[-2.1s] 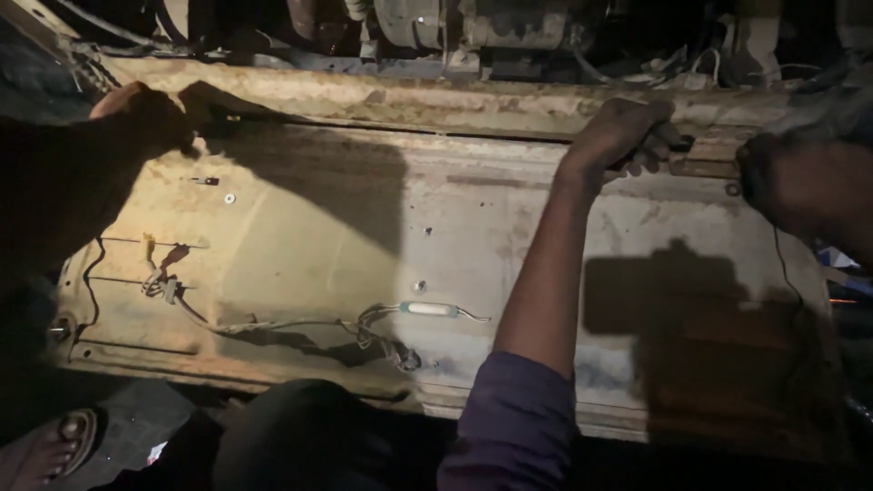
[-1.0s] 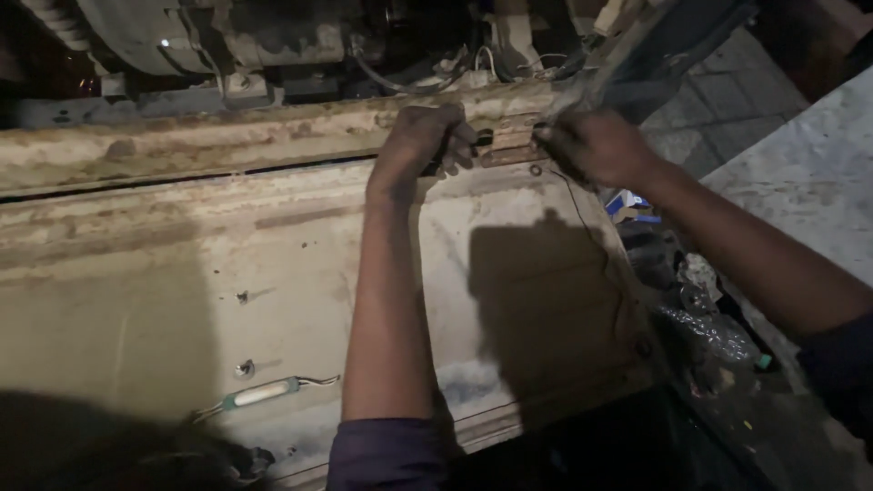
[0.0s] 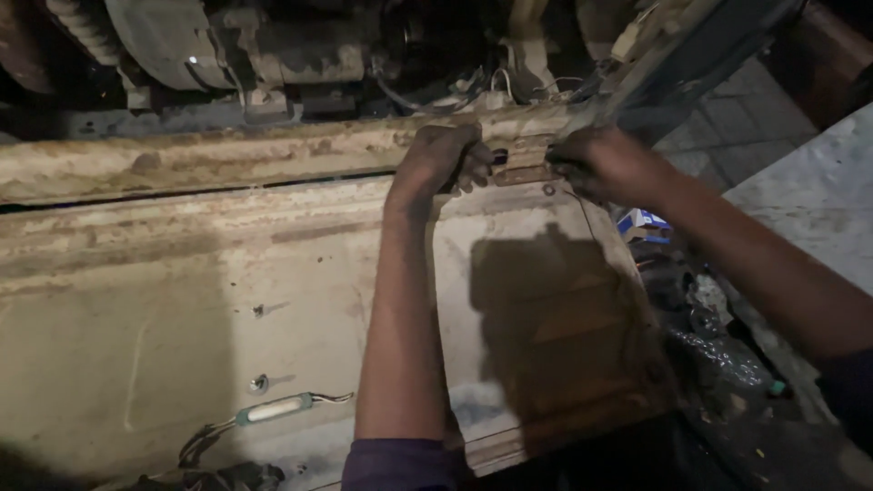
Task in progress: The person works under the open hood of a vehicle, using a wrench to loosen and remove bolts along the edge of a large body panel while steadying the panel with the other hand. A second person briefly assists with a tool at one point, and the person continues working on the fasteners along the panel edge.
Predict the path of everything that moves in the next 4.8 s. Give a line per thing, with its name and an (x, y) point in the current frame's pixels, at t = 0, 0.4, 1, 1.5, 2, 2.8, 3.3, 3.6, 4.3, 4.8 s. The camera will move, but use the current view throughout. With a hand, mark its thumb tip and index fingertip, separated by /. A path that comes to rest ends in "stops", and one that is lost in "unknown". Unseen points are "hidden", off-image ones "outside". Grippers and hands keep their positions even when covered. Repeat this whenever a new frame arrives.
left hand: (471, 125)/(485, 155) (471, 127)/(483, 155) (466, 124)/(479, 155) (466, 125)/(478, 157) (462, 123)/(475, 154) (462, 119)/(476, 150) (458, 120)/(473, 150) (459, 117)/(473, 149) (454, 119)/(467, 152) (445, 120)/(464, 149)
right hand: (559, 172)/(550, 154) (561, 168)/(548, 158) (565, 178)/(551, 151) (546, 172)/(563, 168) (548, 174)/(547, 151) (542, 164)/(560, 164) (542, 167)/(545, 158) (550, 168)/(547, 153) (537, 159)/(544, 150) (541, 183)/(547, 165)

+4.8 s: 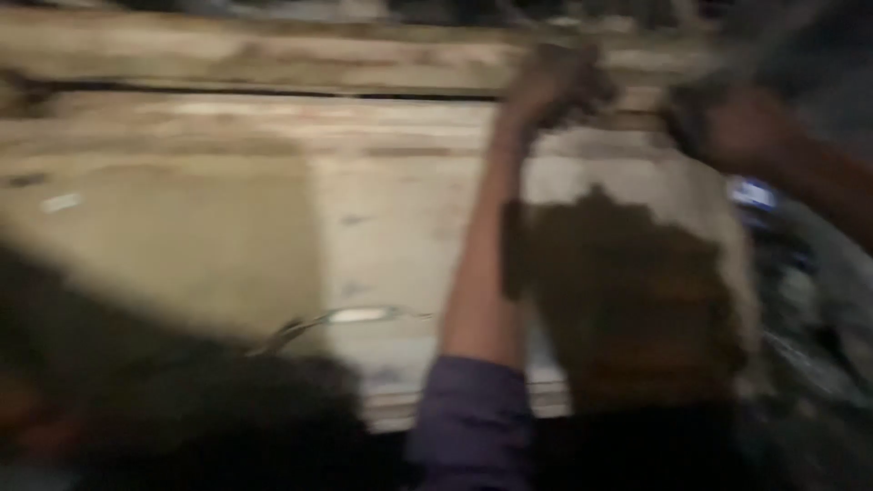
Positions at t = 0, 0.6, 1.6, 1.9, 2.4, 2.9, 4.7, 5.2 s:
left hand: (594, 44)/(605, 82) (615, 52)/(622, 88) (365, 112)/(345, 117) (163, 119)/(155, 116) (146, 143)/(100, 91) (116, 141)/(94, 120) (202, 137)/(120, 127) (319, 178)/(298, 150)
right hand: (681, 138)/(694, 118) (676, 110)/(680, 129) unknown

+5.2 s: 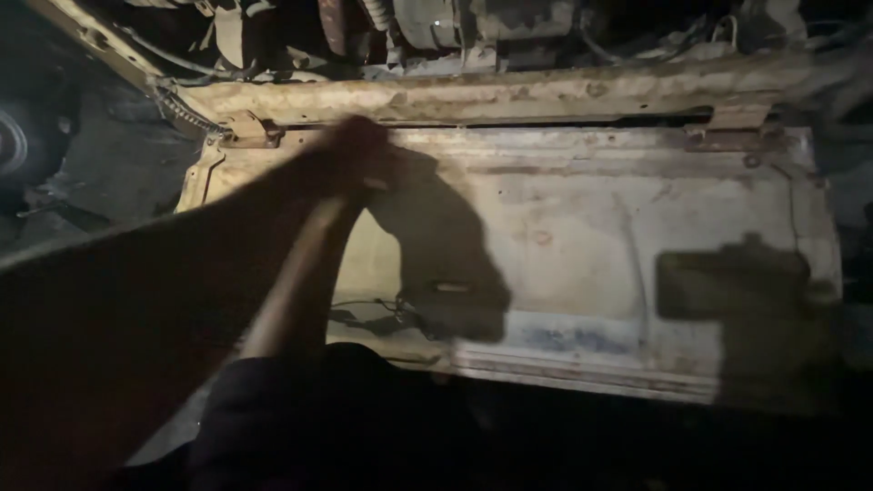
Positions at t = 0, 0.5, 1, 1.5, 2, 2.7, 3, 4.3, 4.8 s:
silver combination wrench: (141, 159) (141, 159) (572, 189) outside outside outside outside outside outside
left hand: (412, 196)/(398, 175) (446, 183)/(445, 170) (548, 190)/(524, 195) (659, 178)/(641, 152) (513, 149)/(494, 81) (550, 180)/(541, 126) (566, 197)/(557, 136) (569, 203)/(559, 143) (564, 201)/(554, 148)

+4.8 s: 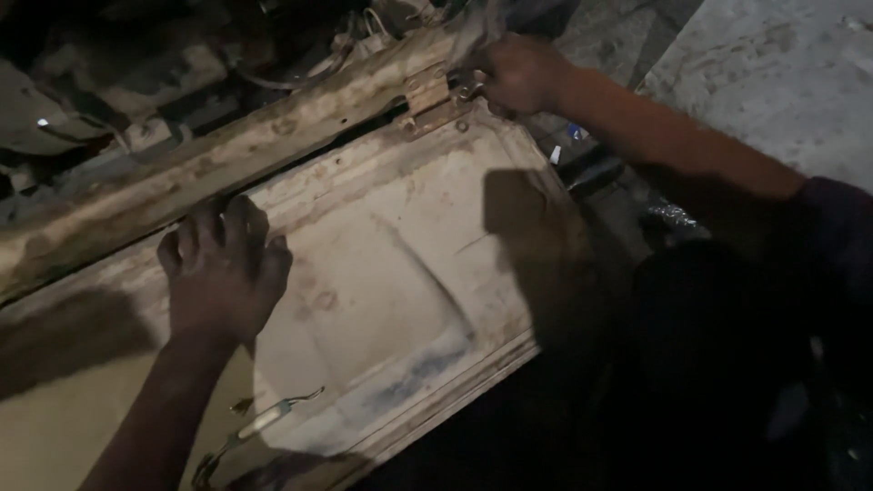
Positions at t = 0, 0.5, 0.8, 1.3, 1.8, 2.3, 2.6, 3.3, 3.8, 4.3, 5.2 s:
silver combination wrench: (562, 64) (551, 62) (544, 61) hidden hidden hidden hidden (528, 70) (534, 60) (505, 144) (522, 82)
left hand: (279, 250)/(241, 203) (281, 248)/(240, 198) (271, 240)/(236, 198) (261, 235)/(219, 195) (271, 233)/(230, 195) (281, 251)/(228, 203) (280, 252)/(226, 192) (275, 247)/(239, 202) (275, 244)/(232, 199) (274, 245)/(233, 200) (275, 245)/(229, 194)
right hand: (489, 87)/(475, 70) (485, 74)/(483, 66) (472, 105)/(455, 80) (454, 96)/(459, 96) (468, 88)/(473, 80) (481, 116)/(475, 97) (459, 79)/(451, 87) (459, 85)/(454, 75) (481, 82)/(483, 74) (467, 84)/(460, 92) (464, 64)/(474, 88)

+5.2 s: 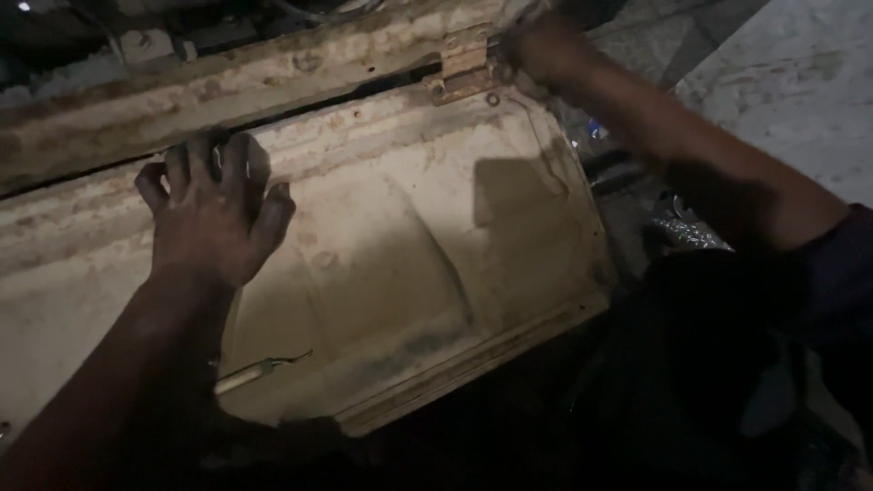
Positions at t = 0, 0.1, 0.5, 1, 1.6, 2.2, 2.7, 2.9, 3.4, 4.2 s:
silver combination wrench: (561, 66) (565, 58) (582, 24) (539, 132) (541, 130) (543, 128) hidden hidden hidden (555, 96)
right hand: (501, 38)/(507, 65) (515, 20)/(518, 37) (502, 54)/(489, 36) (493, 53)/(489, 66) (496, 51)/(490, 38) (503, 74)/(508, 60) (494, 61)/(483, 43) (502, 67)/(497, 49) (506, 42)/(504, 35) (506, 49)/(510, 45)

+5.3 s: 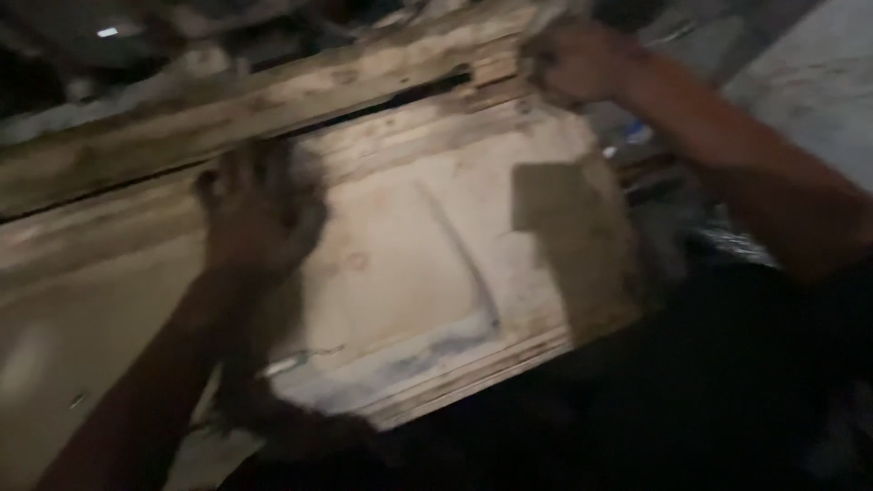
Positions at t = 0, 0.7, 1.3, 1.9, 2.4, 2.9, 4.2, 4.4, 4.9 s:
silver combination wrench: hidden (585, 132) (578, 141) (563, 111) (560, 121) (557, 131) (585, 101) (579, 109) (561, 136)
right hand: (542, 73)/(530, 50) (540, 47)/(536, 66) (540, 90)/(540, 73) (543, 50)/(530, 67) (528, 68)/(530, 59) (531, 71)/(536, 77) (555, 33)/(555, 53) (551, 63)/(541, 47) (535, 45)/(528, 69)

